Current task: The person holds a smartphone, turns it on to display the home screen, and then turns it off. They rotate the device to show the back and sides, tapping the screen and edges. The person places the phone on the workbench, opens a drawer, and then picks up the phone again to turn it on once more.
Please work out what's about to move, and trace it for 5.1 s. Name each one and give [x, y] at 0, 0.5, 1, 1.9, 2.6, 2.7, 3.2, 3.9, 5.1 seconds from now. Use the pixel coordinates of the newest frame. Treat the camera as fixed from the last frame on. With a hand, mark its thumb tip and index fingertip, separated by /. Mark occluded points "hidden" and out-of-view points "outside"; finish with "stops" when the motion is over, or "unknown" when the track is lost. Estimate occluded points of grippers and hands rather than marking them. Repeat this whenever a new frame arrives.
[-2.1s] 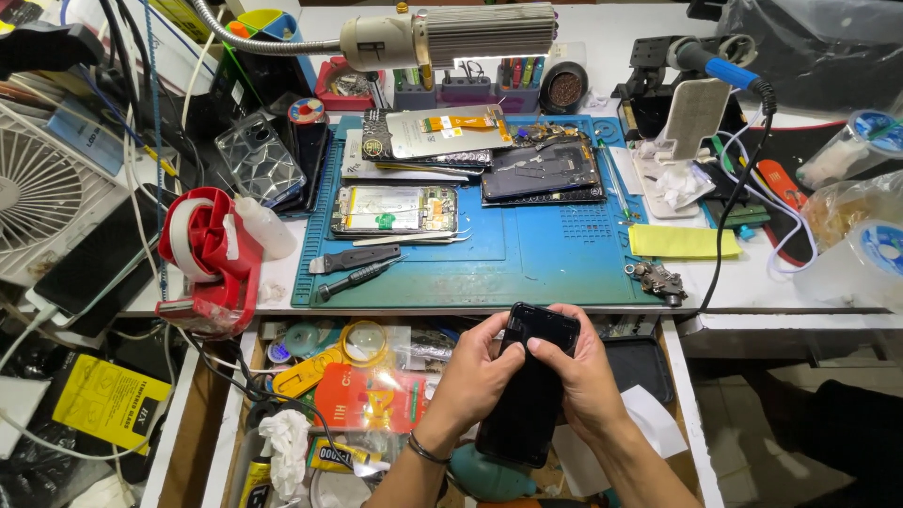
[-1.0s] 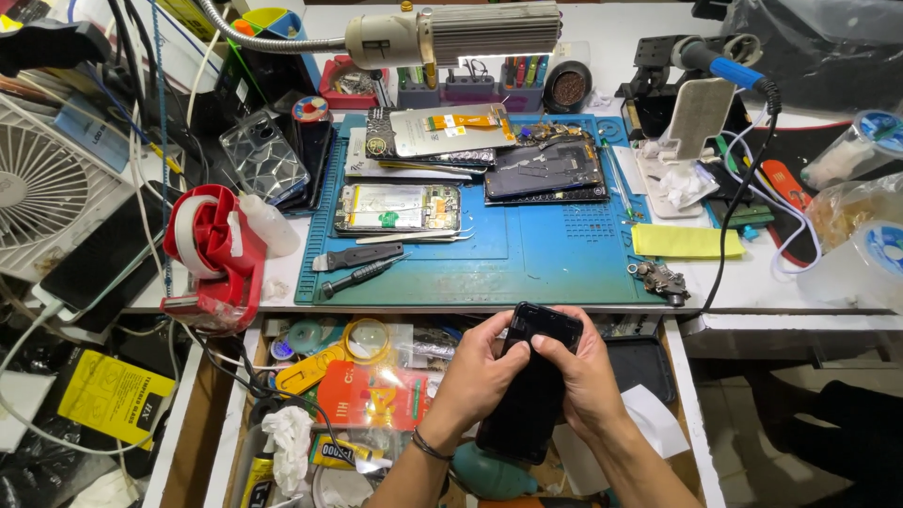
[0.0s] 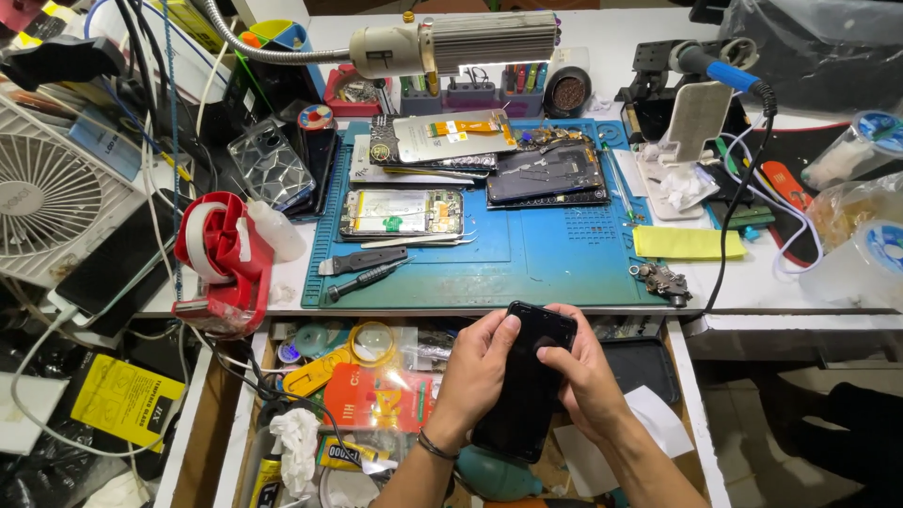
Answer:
left hand: [514, 315]/[512, 349] [516, 317]/[506, 350] [517, 316]/[506, 349] [524, 321]/[542, 320] [523, 323]/[539, 321] [524, 323]/[541, 323] [531, 339]/[538, 326] [521, 321]/[537, 332] [527, 325]/[533, 334]

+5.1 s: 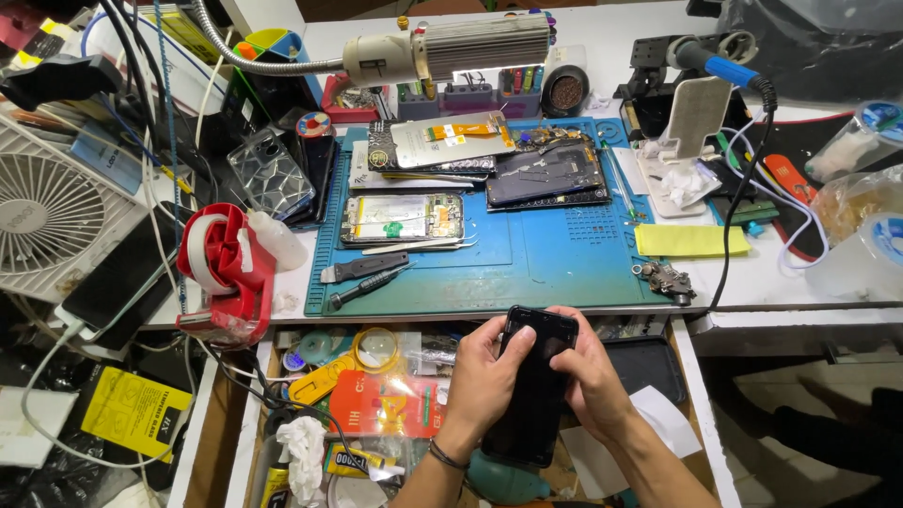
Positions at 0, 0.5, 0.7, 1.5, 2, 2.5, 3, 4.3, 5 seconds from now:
black smartphone with dark red back: [531, 387] [530, 388] [530, 389] [532, 384] [530, 387] [527, 387] [545, 389] [535, 391] [587, 332]
left hand: [530, 329]/[536, 338] [521, 322]/[526, 350] [521, 322]/[527, 350] [528, 351]/[541, 337] [530, 348]/[538, 340] [530, 330]/[534, 336] [520, 318]/[522, 359] [546, 331]/[519, 262] [658, 441]/[614, 335]
right hand: [552, 356]/[545, 316] [535, 346]/[544, 318] [534, 347]/[543, 317] [556, 361]/[548, 315] [554, 365]/[544, 317] [532, 374]/[540, 314] [557, 319]/[552, 321] [570, 336]/[497, 365] [653, 317]/[551, 309]

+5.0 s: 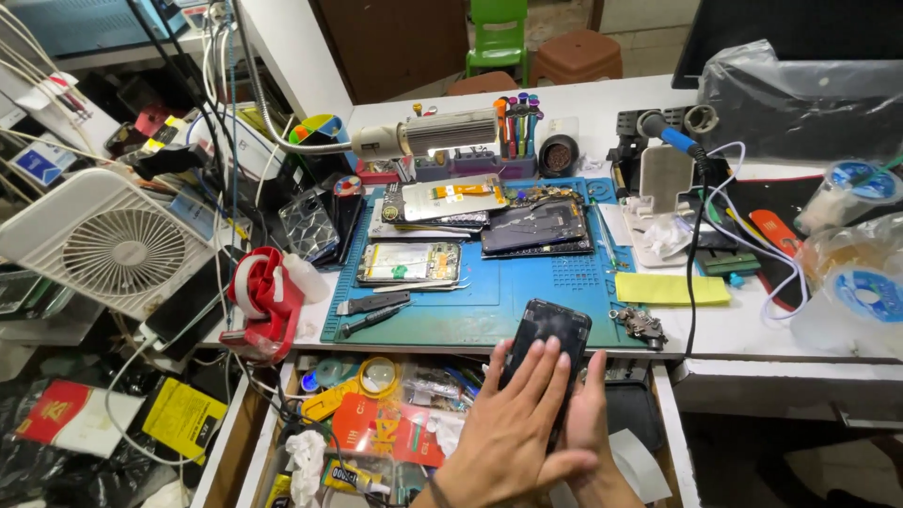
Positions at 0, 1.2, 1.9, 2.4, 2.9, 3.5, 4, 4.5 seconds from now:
black smartphone with dark red back: [543, 360] [539, 369] [532, 378] [536, 381] [543, 380] [554, 375] [549, 373] [557, 373]
left hand: [594, 460]/[562, 362] [565, 464]/[543, 375] [504, 424]/[488, 447] [508, 432]/[517, 409] [529, 451]/[524, 386] [536, 455]/[500, 374] [558, 486]/[534, 399] [527, 454]/[492, 375]
right hand: [606, 351]/[519, 341] [606, 356]/[514, 341] [609, 355]/[499, 351] [614, 356]/[507, 350] [617, 360]/[518, 346] [626, 360]/[532, 335] stops

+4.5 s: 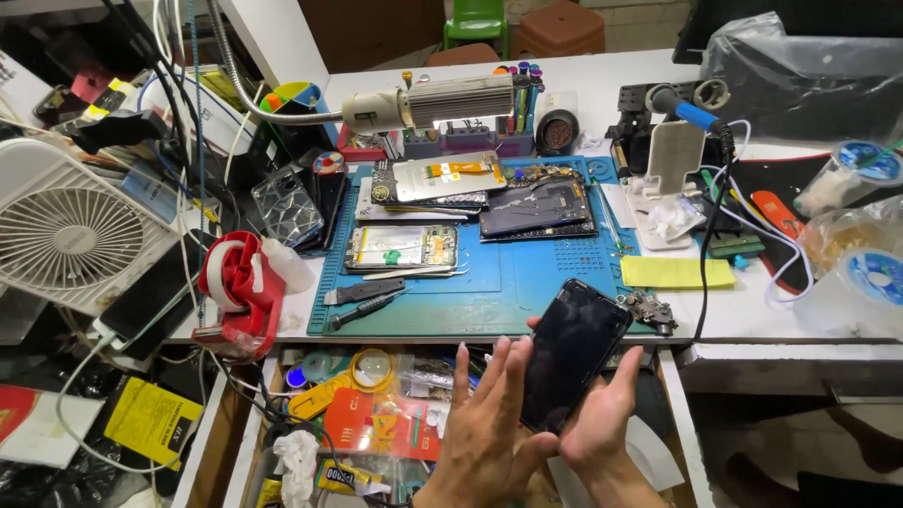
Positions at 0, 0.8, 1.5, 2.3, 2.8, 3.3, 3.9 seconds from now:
black smartphone with dark red back: [569, 357] [561, 362] [552, 362] [558, 357] [564, 360] [564, 361] [515, 314]
left hand: [553, 448]/[514, 364] [538, 408]/[512, 353] [537, 420]/[522, 418] [572, 494]/[573, 415] [585, 471]/[544, 391] [575, 447]/[533, 372] [468, 350]/[516, 262]
right hand: [638, 345]/[535, 323] [633, 345]/[530, 326] [640, 344]/[523, 325] [644, 345]/[527, 327] [647, 345]/[532, 325] [637, 349]/[526, 327] [559, 345]/[514, 349]

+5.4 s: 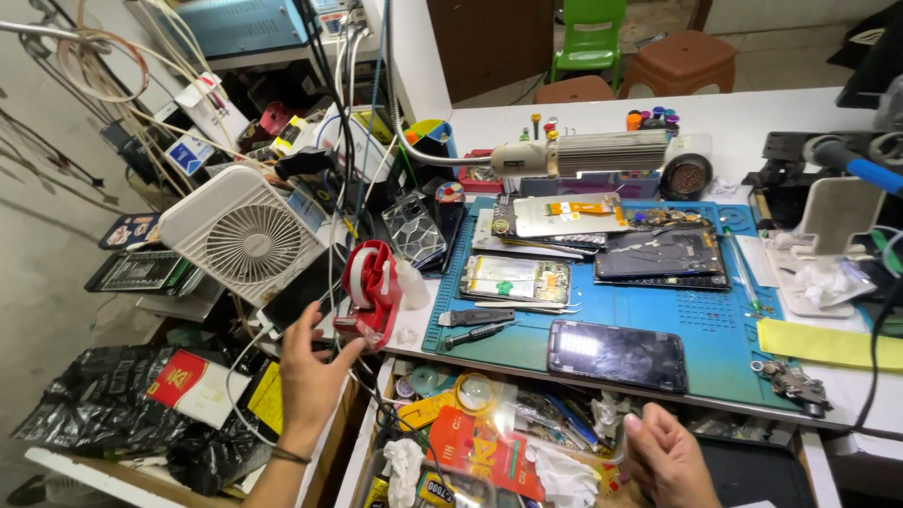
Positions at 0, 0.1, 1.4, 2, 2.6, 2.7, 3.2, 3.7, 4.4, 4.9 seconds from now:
black smartphone with dark red back: [617, 356] [617, 356] [641, 347] [544, 392] [554, 399] [548, 398] [540, 395] [576, 377] [574, 385] [540, 402]
left hand: [361, 339]/[324, 305] [343, 335]/[321, 308] [620, 388]/[642, 314] [526, 383]/[588, 363] [578, 403]/[568, 370] [569, 394]/[562, 370] [558, 388]/[554, 363] [522, 379]/[540, 339] [535, 386]/[543, 348] [488, 360]/[578, 384]
right hand: [628, 418]/[653, 446] [623, 422]/[643, 464] [587, 428]/[599, 453] [620, 420]/[601, 414] [579, 421]/[563, 391] [572, 434]/[556, 401] [559, 439]/[544, 400] [619, 394]/[591, 380] [615, 399]/[584, 384] [579, 441]/[557, 408]

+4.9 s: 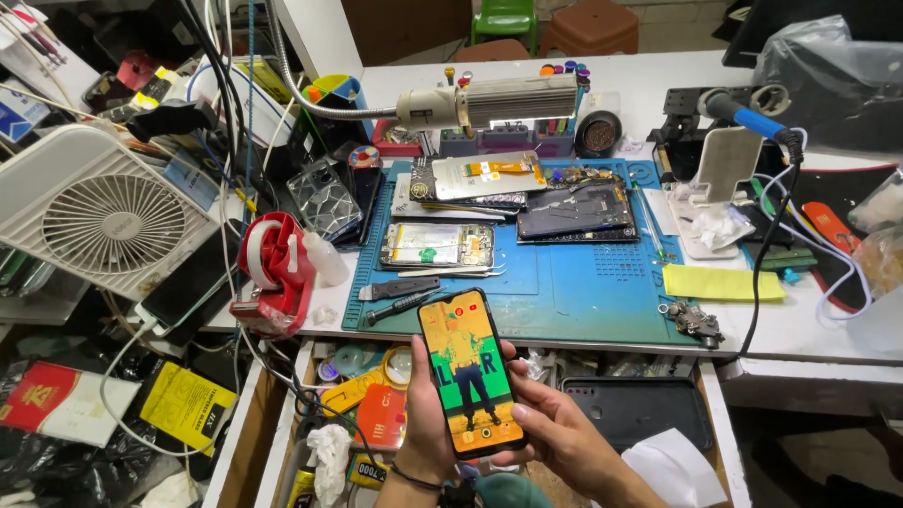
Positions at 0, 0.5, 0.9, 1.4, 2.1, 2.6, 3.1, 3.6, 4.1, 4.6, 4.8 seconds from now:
black smartphone with dark red back: [471, 374] [468, 384] [468, 382] [484, 360] [460, 359] [439, 355] [470, 365] [537, 383] [863, 426] [860, 445] [895, 462]
white-fronted wooden drawer: [818, 388] [818, 388] [818, 388] [818, 388] outside outside outside outside stops
left hand: [415, 337]/[508, 351] [406, 342]/[497, 342] [402, 347]/[489, 338] [459, 363]/[453, 317] [480, 371]/[469, 325] [459, 367]/[448, 322] [493, 384]/[482, 325] [526, 393]/[524, 346] [506, 372]/[548, 363] [523, 375]/[551, 369] [532, 383]/[553, 371]
right hand: [512, 408]/[490, 377] [525, 399]/[485, 379] [536, 390]/[490, 387] [557, 391]/[499, 361] [807, 364]/[808, 359] [845, 443]/[832, 440] outside [553, 421]/[542, 385] [885, 433]/[894, 471] [890, 458]/outside outside/[901, 453]

